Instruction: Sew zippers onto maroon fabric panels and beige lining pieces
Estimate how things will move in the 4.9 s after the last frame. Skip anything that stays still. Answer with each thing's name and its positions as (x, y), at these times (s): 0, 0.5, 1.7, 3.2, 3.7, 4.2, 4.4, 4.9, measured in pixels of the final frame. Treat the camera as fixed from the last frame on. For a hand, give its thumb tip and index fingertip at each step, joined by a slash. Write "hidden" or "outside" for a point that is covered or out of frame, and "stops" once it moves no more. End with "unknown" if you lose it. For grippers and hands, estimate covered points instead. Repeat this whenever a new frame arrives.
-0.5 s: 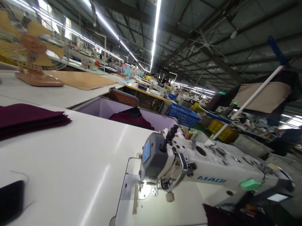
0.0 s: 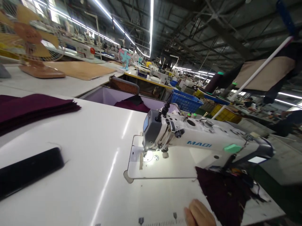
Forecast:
metal bobbin case: hidden outside (166, 187) (160, 179) (156, 170) (156, 169) (156, 168) (156, 165)
pink thread snips: hidden hidden hidden hidden (253, 180) (226, 189) (187, 176) (174, 161)

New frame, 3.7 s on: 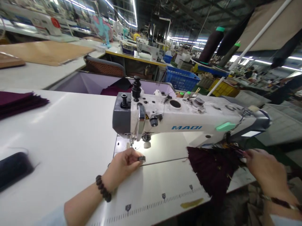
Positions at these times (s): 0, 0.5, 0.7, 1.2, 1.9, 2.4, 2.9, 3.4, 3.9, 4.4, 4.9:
metal bobbin case: (142, 159) (142, 158) (141, 157) (140, 155) (140, 154) (146, 170) (146, 171) (142, 162) stops
pink thread snips: (243, 153) (213, 173) (171, 164) (161, 148) (161, 152) (160, 160) (158, 160) (160, 153) (160, 157) stops
left hand: (142, 162)/(140, 160) (142, 162)/(140, 159) (143, 161)/(139, 158) (143, 158)/(138, 155) (142, 157)/(141, 154) (146, 176)/(144, 169) (147, 175)/(145, 168) (144, 166)/(139, 164) (142, 162)/(140, 163) stops
right hand: (246, 154)/(243, 156) (211, 185)/(204, 177) (176, 166)/(171, 162) (160, 150)/(159, 146) (158, 154)/(156, 151) (156, 162)/(154, 158) (158, 171)/(156, 165) (155, 157)/(152, 152) (156, 158)/(154, 156) stops

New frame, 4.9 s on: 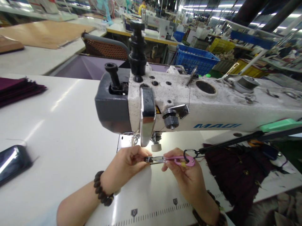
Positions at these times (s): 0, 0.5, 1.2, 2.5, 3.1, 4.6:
pink thread snips: (173, 160) (173, 161) (172, 161) (172, 165) (172, 162) (174, 166)
right hand: (168, 161)/(165, 158) (168, 161)/(165, 158) (167, 161)/(164, 161) (165, 165)/(163, 165) (165, 162)/(163, 161) (162, 163)/(162, 164)

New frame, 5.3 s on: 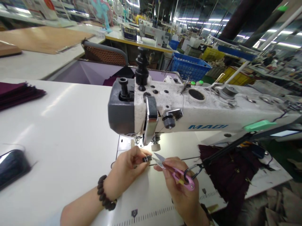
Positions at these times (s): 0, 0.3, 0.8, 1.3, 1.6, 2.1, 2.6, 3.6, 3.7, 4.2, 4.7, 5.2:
pink thread snips: (174, 171) (172, 171) (172, 170) (176, 168) (174, 168) (172, 167) (173, 163) (173, 158) stops
left hand: (148, 162)/(144, 161) (149, 162)/(145, 160) (150, 158)/(147, 159) (152, 163)/(154, 159) (152, 164)/(153, 160) (152, 164)/(149, 158) (151, 155)/(146, 151) (152, 157)/(157, 155) (151, 158)/(157, 156) (150, 157)/(154, 154) (150, 157)/(155, 156) (151, 157)/(154, 157)
right hand: (166, 171)/(165, 165) (164, 170)/(162, 164) (164, 170)/(162, 163) (170, 170)/(168, 162) (170, 168)/(166, 163) (167, 168)/(163, 163) (165, 163)/(162, 158) (167, 159)/(165, 153) (167, 159)/(165, 153) (168, 160)/(166, 154) stops

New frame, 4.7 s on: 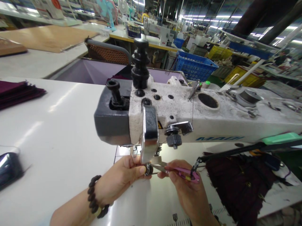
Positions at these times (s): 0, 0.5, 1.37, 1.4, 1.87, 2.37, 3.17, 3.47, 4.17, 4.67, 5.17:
metal bobbin case: (148, 169) (148, 169) (149, 168) (149, 168) (149, 168) (148, 168) hidden hidden (165, 150) stops
pink thread snips: (176, 171) (176, 172) (178, 176) (178, 176) (178, 176) (177, 175) (179, 161) (184, 148) (190, 150) stops
left hand: (150, 169)/(155, 167) (151, 169)/(155, 168) (152, 168)/(154, 165) (152, 168)/(154, 165) (152, 167)/(152, 172) (151, 168)/(155, 164) (154, 159)/(156, 156) unknown
right hand: (170, 173)/(168, 167) (171, 172)/(168, 168) (170, 176)/(168, 173) (170, 176)/(168, 172) (170, 177)/(167, 172) (169, 176)/(167, 171) (171, 163)/(168, 159) (178, 149)/(174, 146) (182, 150)/(178, 148) (181, 152)/(177, 148) (182, 153)/(179, 149)

